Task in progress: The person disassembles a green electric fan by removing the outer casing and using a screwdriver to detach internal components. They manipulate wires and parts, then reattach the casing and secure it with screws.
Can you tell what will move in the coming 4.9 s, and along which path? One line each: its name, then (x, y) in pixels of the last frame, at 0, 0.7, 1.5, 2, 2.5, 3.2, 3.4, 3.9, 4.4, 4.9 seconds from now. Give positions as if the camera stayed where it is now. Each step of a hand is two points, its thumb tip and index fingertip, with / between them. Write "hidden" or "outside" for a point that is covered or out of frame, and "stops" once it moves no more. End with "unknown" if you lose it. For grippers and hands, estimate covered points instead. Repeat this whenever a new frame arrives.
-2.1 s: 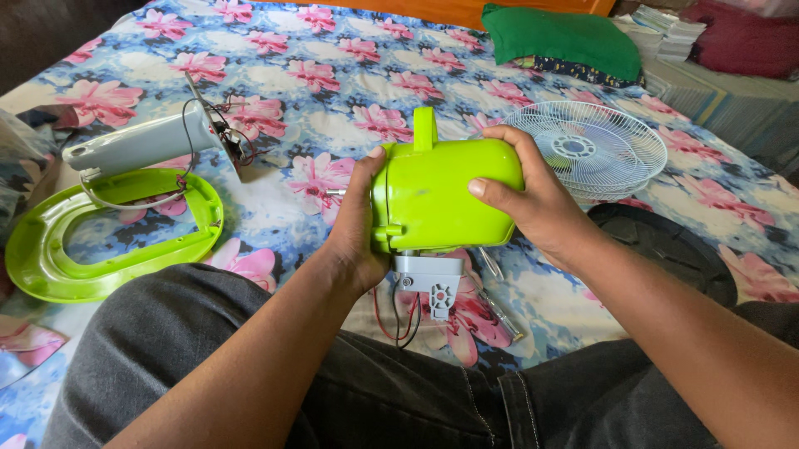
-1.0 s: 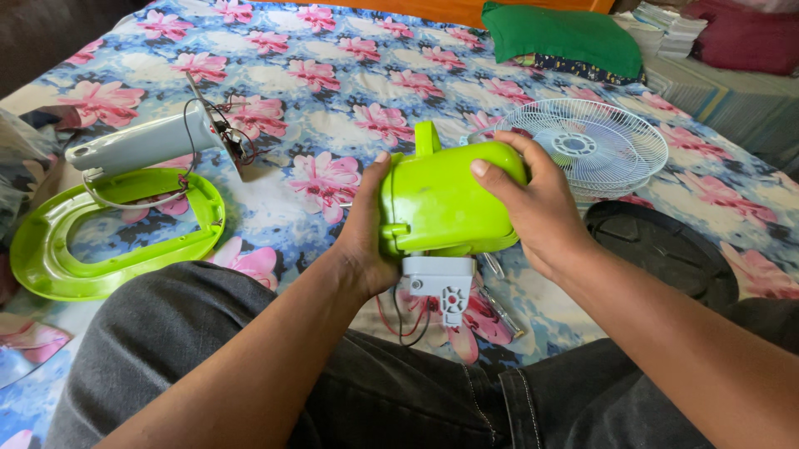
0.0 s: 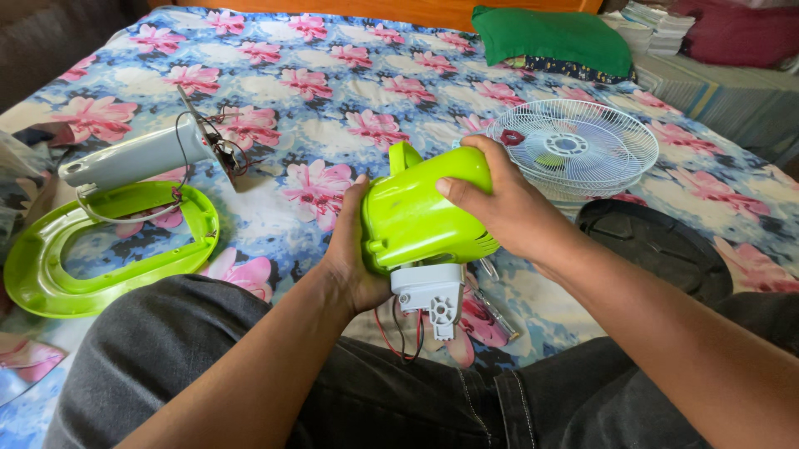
green fan motor housing: (428, 208) (442, 174) (451, 173) (443, 169) (461, 174) (425, 223) (424, 170) (395, 166) (381, 220) (368, 238)
left hand: (361, 177)/(422, 188) (369, 167)/(435, 175) (380, 167)/(440, 194) (357, 151)/(420, 159) (356, 153)/(420, 149) (373, 159)/(402, 167) (379, 138)/(372, 119) (335, 114)/(369, 118) (342, 170)/(374, 180) (367, 207)/(322, 193)
right hand: (444, 187)/(461, 146) (517, 114)/(474, 129) (525, 123)/(446, 165) (522, 159)/(441, 158) (550, 215)/(475, 149) (477, 279)/(443, 174) (478, 227)/(443, 135) (462, 211)/(409, 159) (435, 262)/(391, 207) (417, 264)/(376, 222)

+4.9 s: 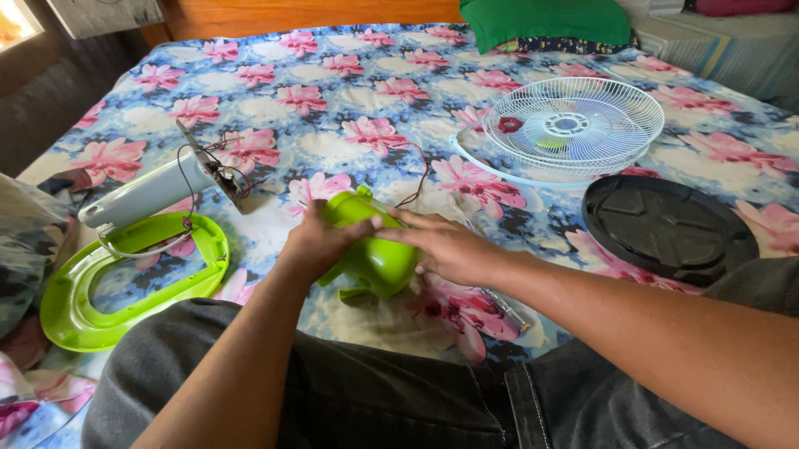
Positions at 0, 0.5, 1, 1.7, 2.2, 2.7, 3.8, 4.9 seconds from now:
green fan motor housing: (371, 247) (347, 216) (344, 214) (349, 217) (391, 240) (434, 266) (437, 280) (437, 286)
clear-handled screwdriver: (506, 308) (506, 308) (476, 262) (491, 239) (501, 223) (504, 221) (451, 223) (446, 218)
left hand: (367, 217)/(325, 207) (317, 191)/(325, 215) (307, 184)/(324, 208) (316, 191)/(325, 215) (381, 217)/(358, 209) (424, 253)/(408, 215) (432, 233)/(414, 212) (423, 234)/(419, 197)
right hand: (421, 269)/(376, 232) (469, 246)/(476, 251) (458, 240)/(458, 244) (406, 235)/(413, 225) (486, 234)/(496, 234) (481, 215)/(480, 214) (444, 232)/(443, 223) (438, 228)/(443, 225)

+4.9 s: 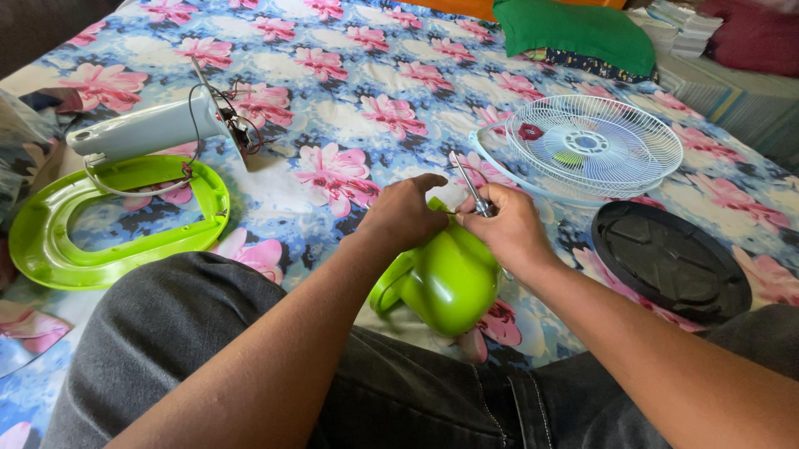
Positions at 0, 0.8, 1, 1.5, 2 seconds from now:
left hand: (442, 220)/(442, 183) (438, 218)/(445, 210) stops

